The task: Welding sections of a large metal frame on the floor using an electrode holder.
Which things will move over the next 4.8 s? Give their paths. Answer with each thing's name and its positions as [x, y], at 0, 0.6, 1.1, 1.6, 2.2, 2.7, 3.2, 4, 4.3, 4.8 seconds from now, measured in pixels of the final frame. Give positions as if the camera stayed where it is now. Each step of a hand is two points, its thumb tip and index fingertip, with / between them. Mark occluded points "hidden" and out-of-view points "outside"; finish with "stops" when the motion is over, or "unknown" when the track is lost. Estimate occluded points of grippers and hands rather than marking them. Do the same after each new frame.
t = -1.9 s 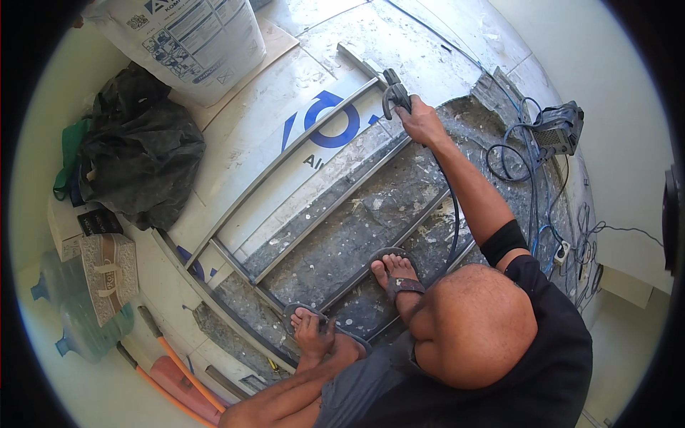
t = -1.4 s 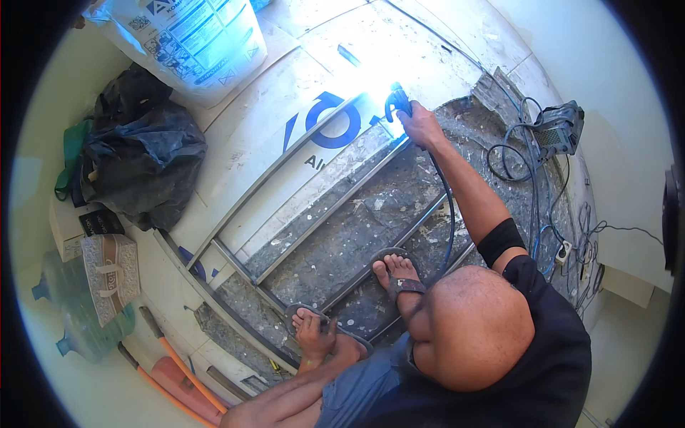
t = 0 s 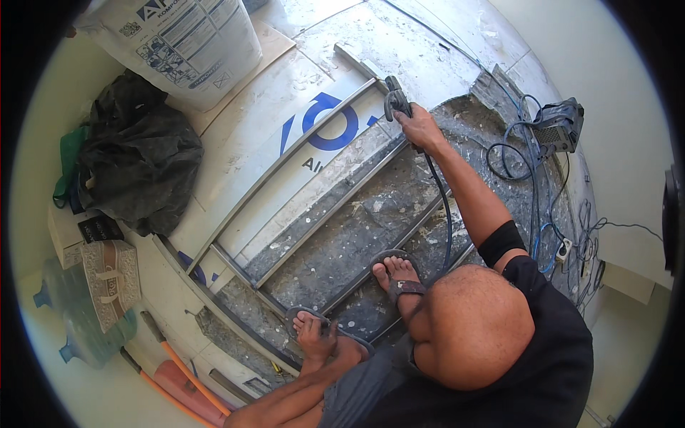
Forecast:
right hand: [394, 112]/[406, 116] [392, 109]/[393, 120] [394, 111]/[400, 118] [394, 112]/[397, 119] stops

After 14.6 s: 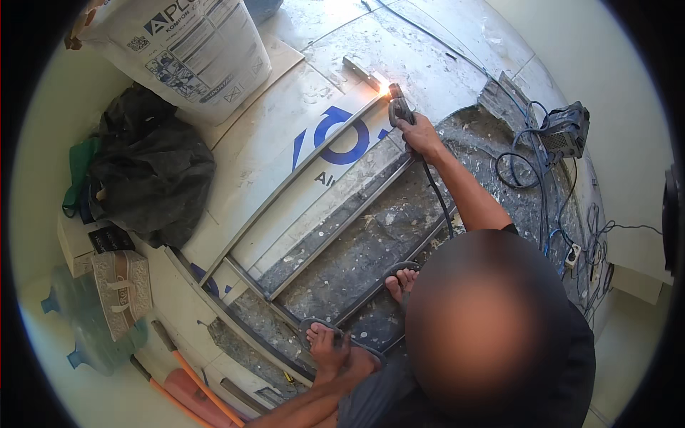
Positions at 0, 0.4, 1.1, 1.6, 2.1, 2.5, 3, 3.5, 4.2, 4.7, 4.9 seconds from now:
black electrode holder: [401, 110] [401, 112] [400, 108] [400, 111] [401, 109] [399, 111] [403, 109] [399, 112] [408, 114] [411, 110] [378, 139]
left hand: [348, 334]/[335, 334] [348, 334]/[335, 334] [347, 334]/[335, 335] [349, 334]/[335, 335] [348, 333]/[335, 334] [349, 333]/[335, 335] [347, 333]/[336, 334] [347, 333]/[335, 334] [351, 330]/[338, 330] [357, 323]/[343, 325] [351, 333]/[338, 334]
right hand: [396, 120]/[400, 128] [396, 120]/[401, 129] [397, 118]/[401, 127] [395, 122]/[400, 129] [395, 119]/[401, 128] [395, 120]/[399, 127] [398, 118]/[402, 127] [395, 123]/[399, 127] [418, 123]/[421, 116] [406, 114]/[412, 119] [378, 145]/[384, 149]

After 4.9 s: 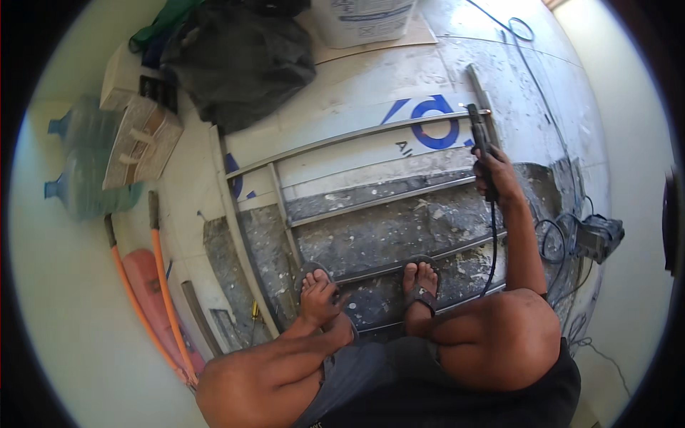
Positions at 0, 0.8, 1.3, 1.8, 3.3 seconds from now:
black electrode holder: [481, 144] [424, 214] [417, 211] [467, 199] [516, 251]
left hand: [347, 296]/[335, 291] [346, 291]/[335, 287] [343, 290]/[332, 284] [306, 228]/[303, 210] [375, 128]/[368, 126]
right hand: [478, 149]/[479, 156] [423, 227]/[422, 225] [414, 235]/[413, 224] [470, 218]/[456, 219] [494, 255]/[510, 251]

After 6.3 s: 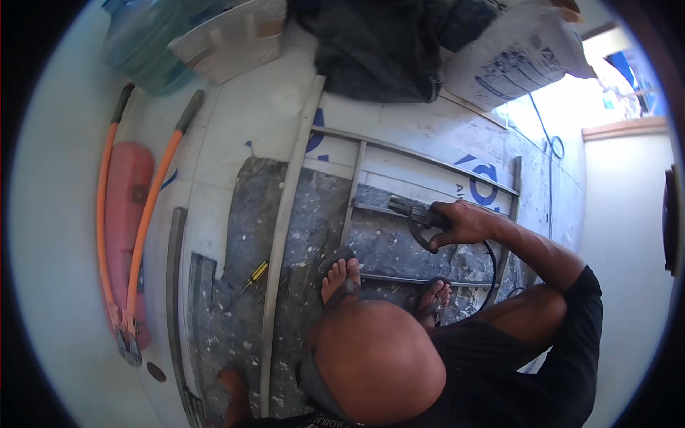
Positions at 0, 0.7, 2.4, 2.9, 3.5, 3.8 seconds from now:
black electrode holder: [422, 216] [414, 217] [460, 216] stops
left hand: [303, 307]/[293, 308] [337, 208]/[322, 203] [264, 87]/[279, 83] [276, 85]/[288, 72] [287, 85]/[299, 83] [283, 85]/[295, 82]
right hand: [433, 247]/[437, 221] [423, 249]/[424, 222] [488, 233]/[443, 222] [487, 237]/[442, 227] [484, 240]/[440, 226] [484, 242]/[441, 228]

